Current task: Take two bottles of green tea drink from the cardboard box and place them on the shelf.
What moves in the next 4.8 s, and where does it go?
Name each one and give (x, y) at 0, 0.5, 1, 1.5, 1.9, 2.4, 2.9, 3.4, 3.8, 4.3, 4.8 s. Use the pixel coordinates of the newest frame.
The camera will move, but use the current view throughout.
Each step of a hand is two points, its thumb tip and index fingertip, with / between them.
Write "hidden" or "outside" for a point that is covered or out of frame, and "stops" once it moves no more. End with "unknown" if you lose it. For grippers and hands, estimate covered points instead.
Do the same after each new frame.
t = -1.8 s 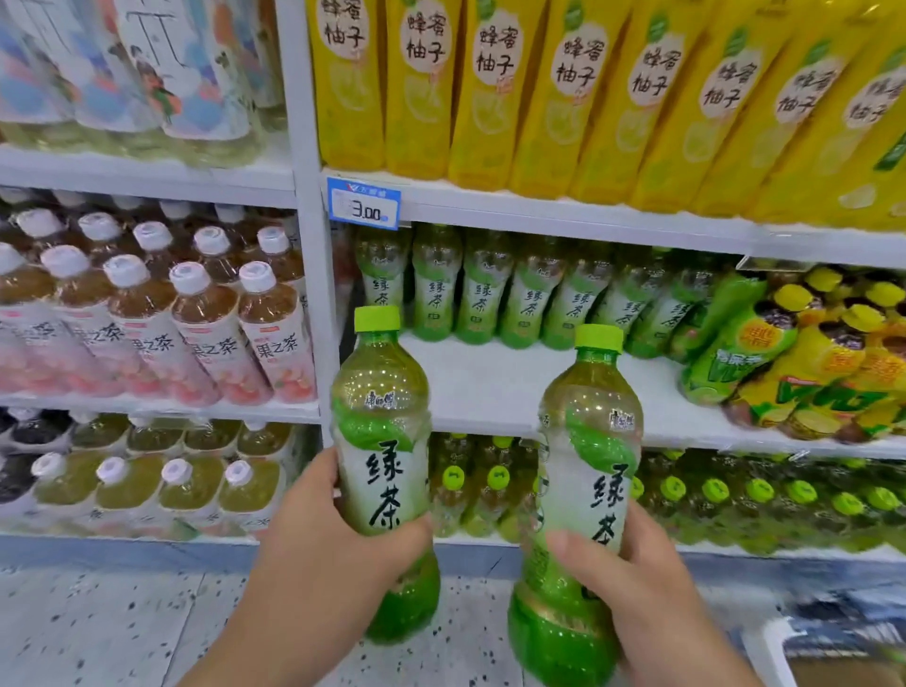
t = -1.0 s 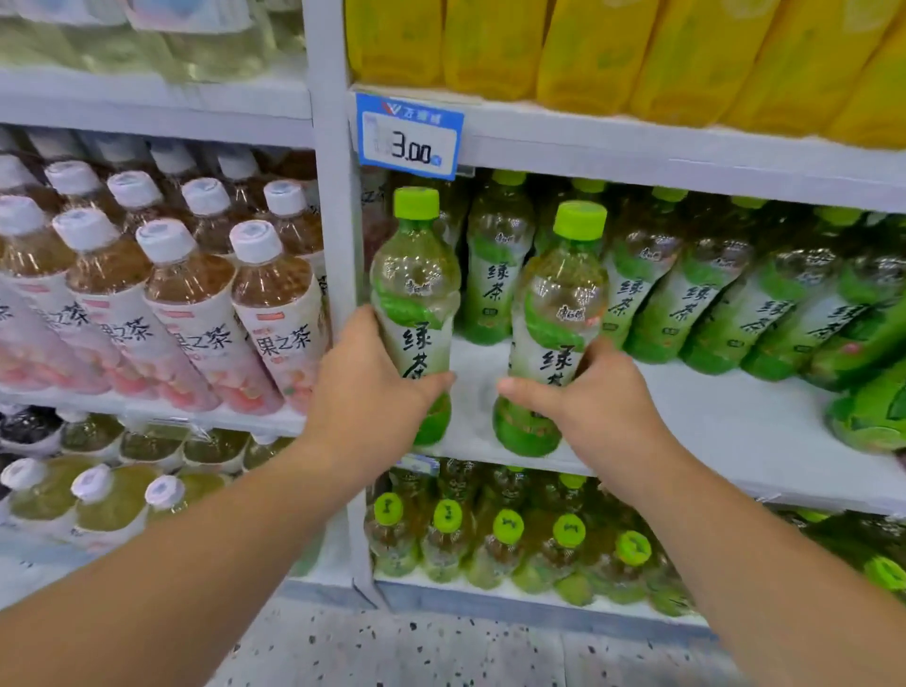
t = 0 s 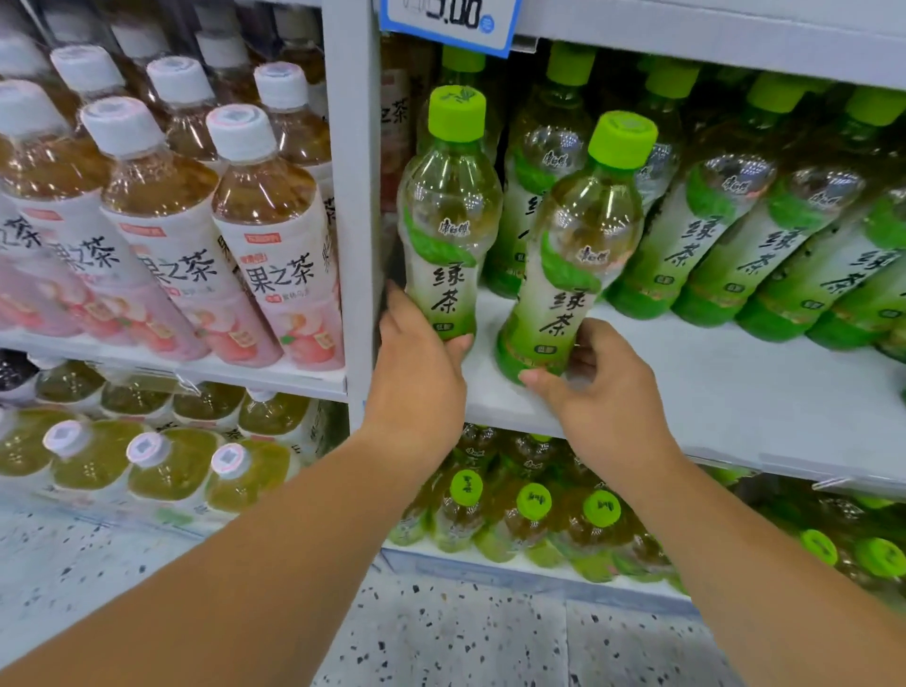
green tea bottle: (447, 227) (442, 208) (447, 202) (449, 202) (448, 208) (444, 226) stops
green tea bottle: (572, 255) (545, 222) (538, 217) (541, 219) (539, 220) (535, 233) stops
left hand: (461, 328)/(395, 278) (453, 312)/(408, 277) (452, 308)/(409, 281) (451, 310)/(416, 288) (453, 312)/(421, 300) (433, 354)/(404, 342) unknown
right hand: (519, 373)/(545, 328) (502, 336)/(531, 288) (496, 328)/(527, 285) (495, 327)/(531, 285) (496, 333)/(526, 292) (592, 389)/(610, 382) unknown

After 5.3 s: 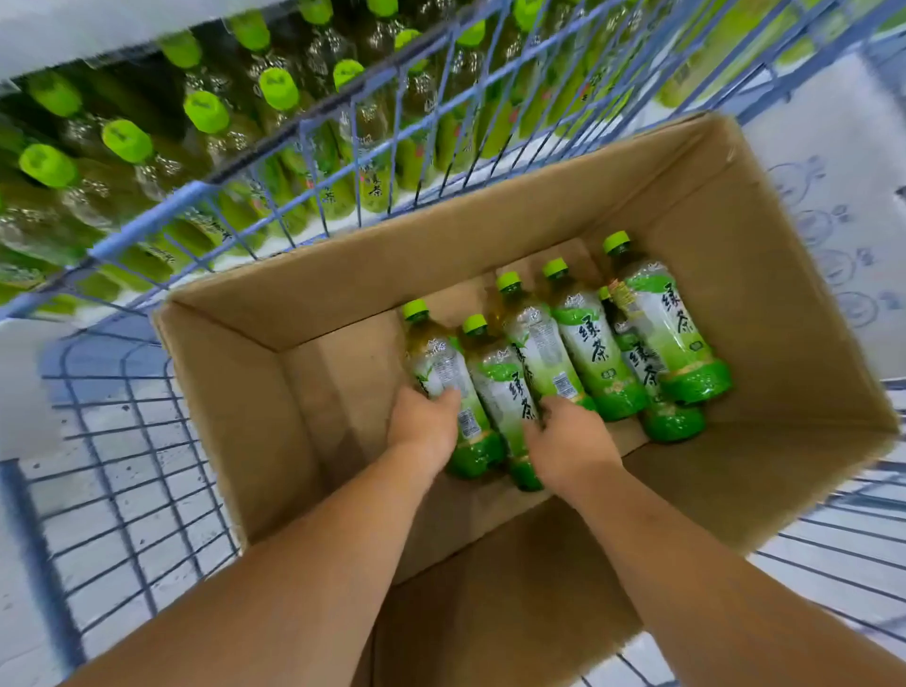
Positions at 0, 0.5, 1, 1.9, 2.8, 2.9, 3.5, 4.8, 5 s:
green tea bottle: (449, 385) (438, 394) (420, 408) hidden hidden hidden hidden outside outside
green tea bottle: (504, 399) (495, 410) (493, 414) hidden hidden hidden hidden outside outside
left hand: (450, 388)/(434, 395) (457, 401)/(447, 399) (454, 414)/(436, 415) unknown
right hand: (528, 418)/(539, 411) (480, 434)/(519, 407) (468, 438)/(506, 413) unknown

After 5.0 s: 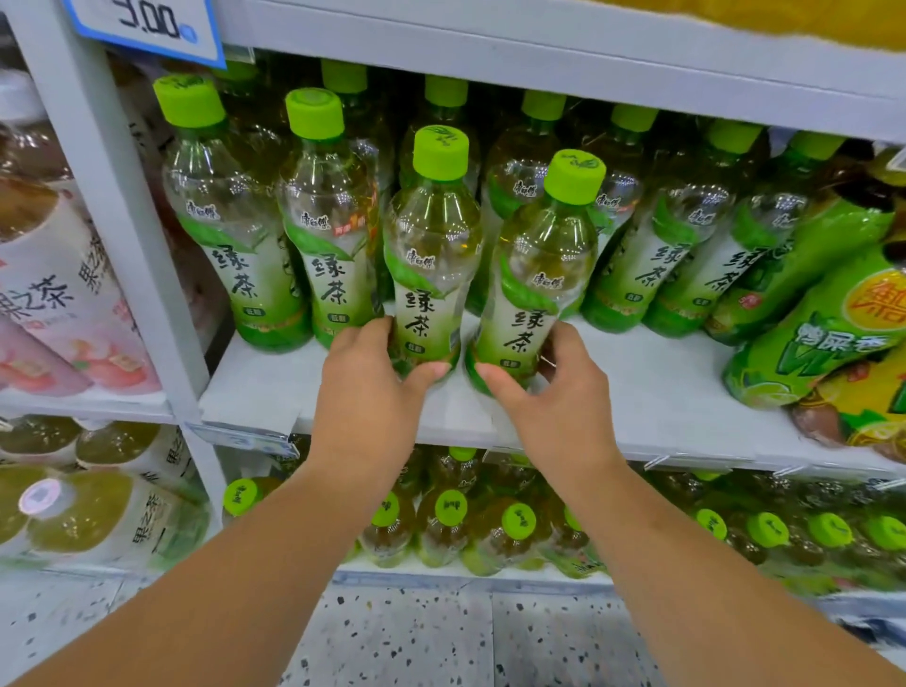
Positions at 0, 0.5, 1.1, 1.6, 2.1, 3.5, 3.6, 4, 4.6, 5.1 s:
green tea bottle: (430, 258) (434, 237) (428, 237) (430, 237) (438, 242) (424, 266) stops
green tea bottle: (538, 276) (527, 258) (521, 254) (521, 250) (523, 254) (511, 271) stops
left hand: (444, 357)/(403, 328) (444, 333)/(399, 337) (432, 344)/(396, 320) (432, 341)/(389, 320) (442, 338)/(405, 330) unknown
right hand: (478, 364)/(514, 325) (476, 352)/(509, 316) (472, 358)/(507, 314) (475, 360)/(507, 311) (479, 338)/(499, 316) unknown

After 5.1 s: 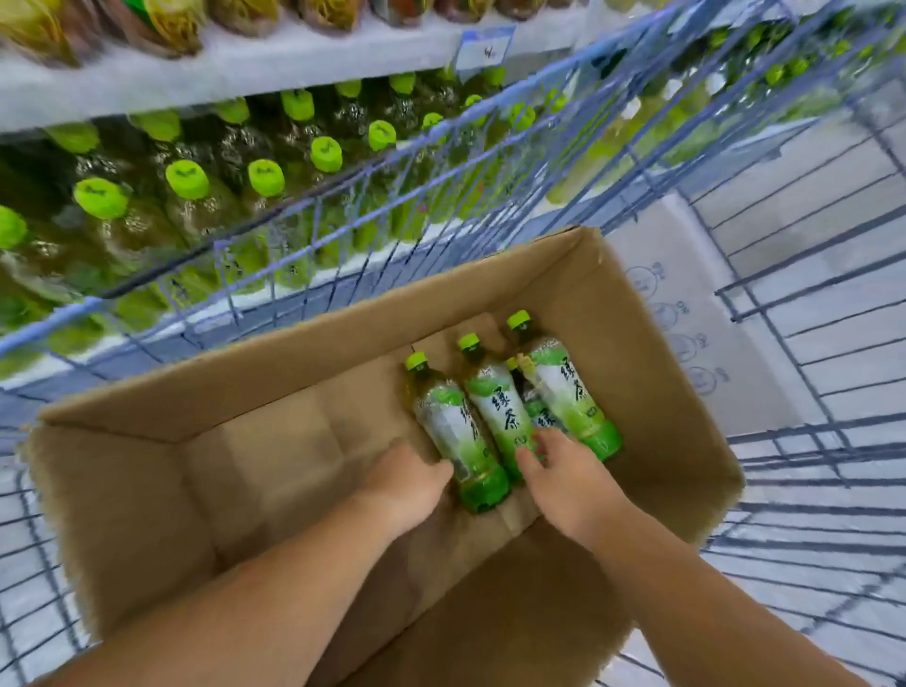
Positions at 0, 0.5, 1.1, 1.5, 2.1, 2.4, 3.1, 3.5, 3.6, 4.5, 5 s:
green tea bottle: (454, 432) (452, 430) (409, 446) (395, 475) hidden hidden hidden hidden hidden hidden outside
green tea bottle: (498, 404) (492, 402) (487, 427) (508, 451) outside hidden hidden hidden hidden outside outside
left hand: (446, 457)/(419, 471) (475, 424)/(449, 426) (434, 447)/(420, 440) (436, 499)/(411, 480) unknown
right hand: (517, 442)/(528, 431) (488, 441)/(517, 421) (457, 446)/(475, 443) (472, 492)/(492, 462) outside/(530, 656) unknown

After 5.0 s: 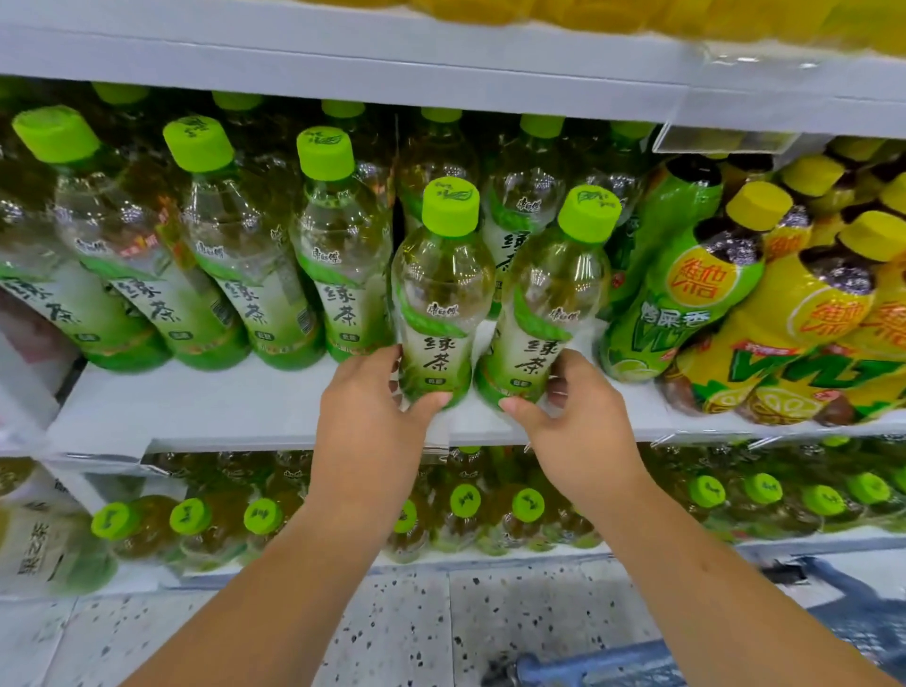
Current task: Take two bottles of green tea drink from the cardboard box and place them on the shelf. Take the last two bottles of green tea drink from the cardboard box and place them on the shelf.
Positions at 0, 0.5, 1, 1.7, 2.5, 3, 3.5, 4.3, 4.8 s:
green tea bottle: (440, 295) (440, 267) (439, 252) (442, 257) (440, 266) stops
green tea bottle: (548, 300) (537, 274) (529, 260) (533, 265) (530, 275) stops
left hand: (452, 386)/(418, 349) (447, 356)/(407, 371) (443, 338)/(411, 385) (428, 337)/(414, 363) (343, 412)/(346, 479) unknown
right hand: (505, 396)/(525, 362) (501, 368)/(517, 332) (499, 359)/(518, 313) (498, 356)/(510, 322) (574, 429)/(579, 424) unknown

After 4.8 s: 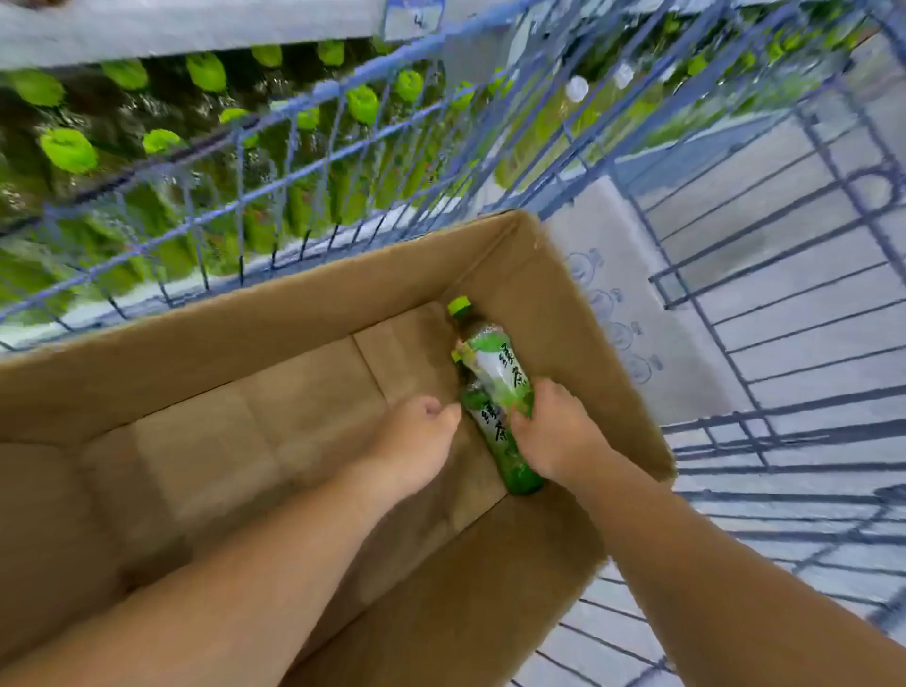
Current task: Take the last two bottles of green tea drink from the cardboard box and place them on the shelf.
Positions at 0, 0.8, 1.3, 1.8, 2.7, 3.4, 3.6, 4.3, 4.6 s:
green tea bottle: (498, 368) (419, 392) (394, 436) (370, 446) outside hidden hidden hidden hidden
green tea bottle: (497, 432) (496, 418) (488, 427) (471, 427) (320, 498) hidden hidden hidden outside
left hand: (455, 398)/(451, 409) (455, 377)/(442, 367) (435, 422)/(406, 406) (407, 449)/(384, 421) unknown
right hand: (509, 405)/(525, 403) (487, 421)/(496, 400) (469, 426)/(500, 408) (445, 433)/(458, 429) unknown

